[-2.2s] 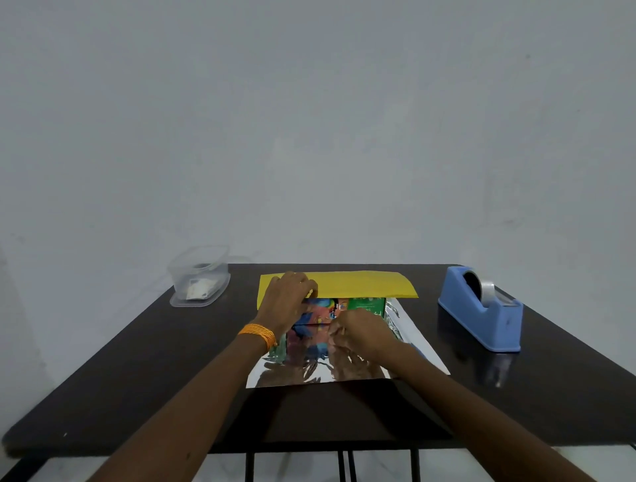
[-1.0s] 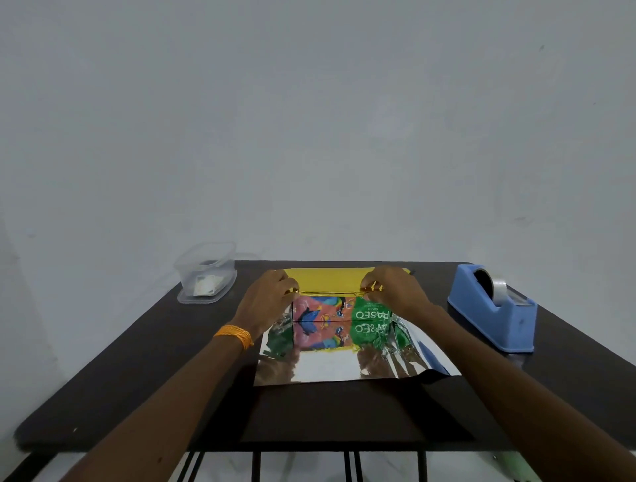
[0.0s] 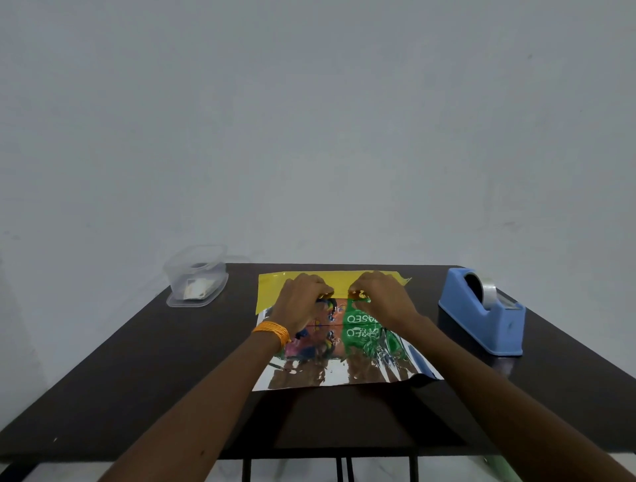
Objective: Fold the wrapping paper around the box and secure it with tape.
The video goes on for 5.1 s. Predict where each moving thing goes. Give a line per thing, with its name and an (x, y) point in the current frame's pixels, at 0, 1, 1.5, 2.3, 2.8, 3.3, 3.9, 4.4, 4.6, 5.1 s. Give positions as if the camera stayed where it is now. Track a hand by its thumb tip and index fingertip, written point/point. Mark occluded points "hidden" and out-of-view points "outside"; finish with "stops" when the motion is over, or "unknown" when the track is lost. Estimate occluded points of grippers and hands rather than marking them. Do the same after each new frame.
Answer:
gold and silver wrapping paper: (338, 283) (339, 284) (333, 285) (324, 287) (334, 286) (344, 287) stops
left hand: (325, 304)/(331, 292) (324, 296)/(330, 291) (313, 295)/(313, 287) (271, 311)/(283, 298) (314, 292)/(313, 285) (322, 298)/(323, 293) (324, 297)/(325, 290) stops
right hand: (353, 304)/(352, 291) (353, 297)/(355, 288) (354, 300)/(353, 293) (355, 300)/(354, 294) (355, 300)/(355, 294) (399, 295)/(394, 291) (363, 328)/(367, 326) (362, 326)/(367, 315) stops

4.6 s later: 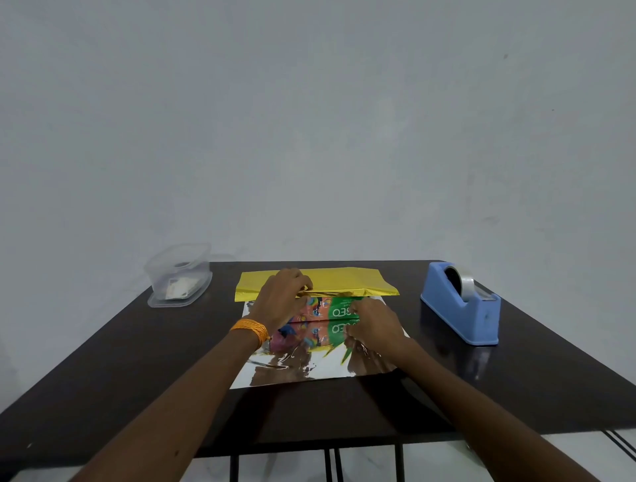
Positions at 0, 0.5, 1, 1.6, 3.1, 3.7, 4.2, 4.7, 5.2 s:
blue tape dispenser: (461, 305) (461, 305) (461, 305) (461, 305) (439, 310) (430, 307) stops
right hand: (346, 322)/(352, 309) (348, 321)/(350, 311) (331, 295)/(329, 286) (332, 293)/(329, 285) (428, 302)/(457, 313) (439, 293)/(444, 295) (445, 297)/(447, 300) (446, 312)/(453, 328) (404, 293)/(409, 292)

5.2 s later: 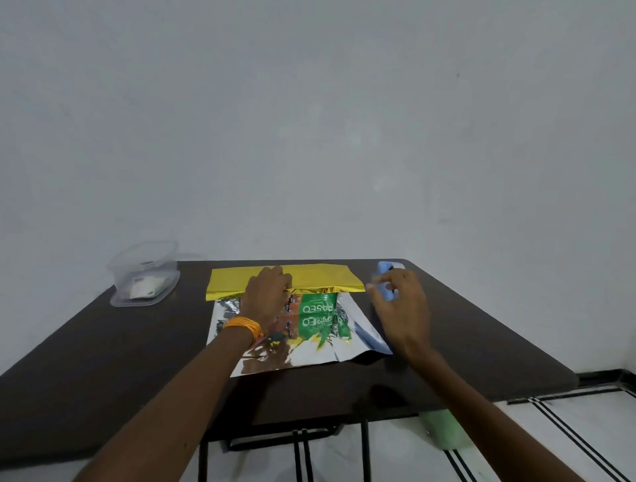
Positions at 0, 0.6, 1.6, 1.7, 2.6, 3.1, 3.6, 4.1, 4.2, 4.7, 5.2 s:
piece of clear tape: (376, 280) (296, 265) (298, 264) (297, 264) (293, 294) (294, 294) (294, 296) (293, 292) (293, 292) (294, 292) hidden
right hand: (371, 286)/(375, 285) (299, 296)/(297, 268) (297, 295)/(298, 266) (296, 295)/(297, 268) (296, 298)/(293, 301) (296, 295)/(295, 302) (298, 299)/(298, 312) (296, 291)/(297, 300) (295, 292)/(295, 300) (297, 292)/(297, 301) (300, 304)/(313, 314)

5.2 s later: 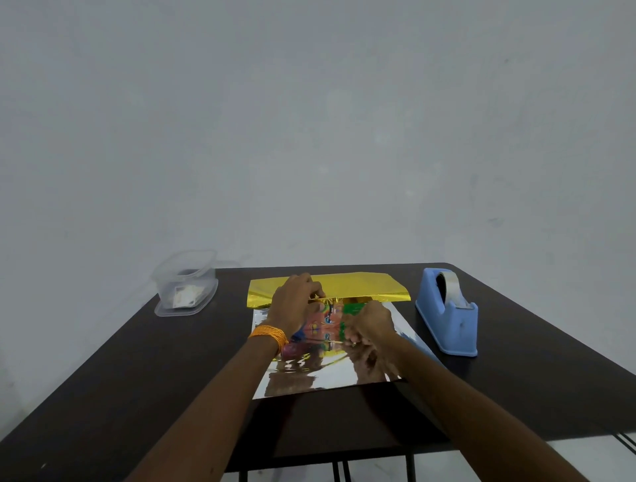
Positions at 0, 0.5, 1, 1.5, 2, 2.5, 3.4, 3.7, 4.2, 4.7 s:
gold and silver wrapping paper: (333, 286) (334, 286) (335, 286) (331, 285) (340, 287) (327, 293) (327, 293) (327, 293) (327, 293) (347, 286)
piece of clear tape: hidden hidden hidden hidden hidden hidden hidden hidden (451, 305) (363, 279)
left hand: (325, 303)/(323, 295) (334, 297)/(322, 294) (329, 302)/(325, 291) (326, 302)/(324, 294) (325, 305)/(324, 294) (410, 307)/(401, 299) (463, 326)/(445, 321) (462, 327)/(445, 322) (431, 318)/(428, 298) (343, 300)/(342, 290)
right hand: (338, 314)/(352, 323) (342, 318)/(360, 328) (355, 318)/(364, 325) (341, 311)/(337, 304) (367, 293)/(364, 285) (462, 294)/(484, 308) (463, 298)/(474, 309) (467, 318)/(475, 331) (453, 309)/(456, 318) (368, 309)/(358, 279)

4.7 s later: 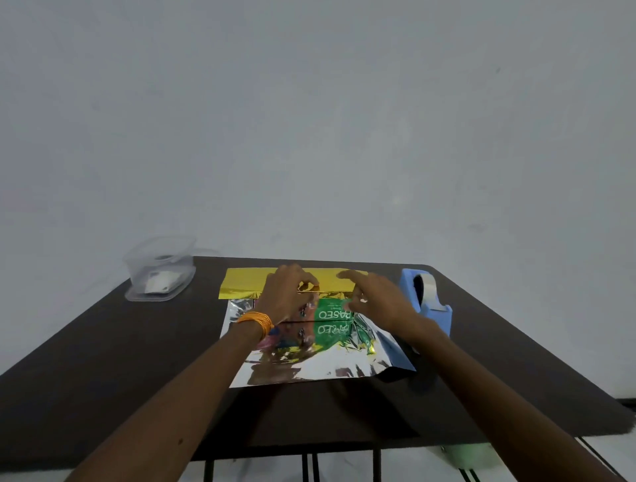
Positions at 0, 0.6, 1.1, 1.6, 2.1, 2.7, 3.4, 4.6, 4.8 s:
gold and silver wrapping paper: (324, 281) (324, 281) (326, 282) (323, 281) (325, 282) (334, 283) (299, 284) stops
piece of clear tape: (340, 275) (339, 269) (368, 271) (343, 294) (347, 295) hidden hidden hidden hidden
left hand: (320, 295)/(319, 284) (319, 295)/(318, 286) (318, 295)/(316, 286) (313, 297)/(315, 287) (313, 298)/(316, 289) (331, 290)/(327, 270) (440, 323)/(421, 320) (423, 337)/(417, 314) (403, 325)/(405, 307)
right hand: (343, 305)/(335, 275) (337, 297)/(336, 265) (362, 292)/(369, 267) (339, 303)/(341, 285) (343, 297)/(347, 272) (447, 287)/(462, 303) (435, 308)/(444, 312) (443, 346)/(458, 343) (432, 335)/(447, 348)

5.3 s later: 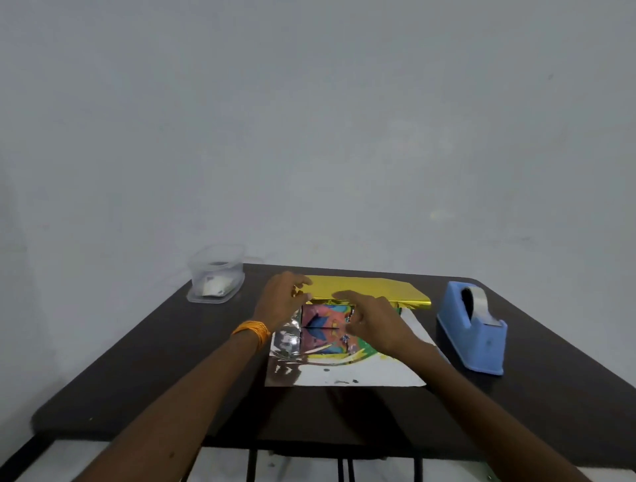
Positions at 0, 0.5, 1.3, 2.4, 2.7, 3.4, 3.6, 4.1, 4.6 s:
gold and silver wrapping paper: (344, 287) (354, 287) (357, 290) (326, 290) (323, 289) (333, 291) (339, 292) (351, 293) (327, 302)
piece of clear tape: (335, 295) (315, 282) (316, 277) (332, 298) (330, 299) hidden hidden hidden hidden
left hand: (311, 295)/(310, 284) (305, 302)/(307, 296) (307, 300)/(309, 293) (309, 305)/(308, 299) (309, 308)/(308, 298) (309, 307)/(307, 294) (314, 273)/(305, 270) (344, 283)/(329, 279) (326, 272)/(296, 287)
right hand: (342, 326)/(332, 296) (319, 308)/(313, 278) (312, 299)/(317, 270) (337, 309)/(332, 296) (325, 304)/(331, 293) (341, 296)/(345, 282) (355, 293)/(360, 288) (357, 296)/(362, 303) (344, 281)/(356, 295)

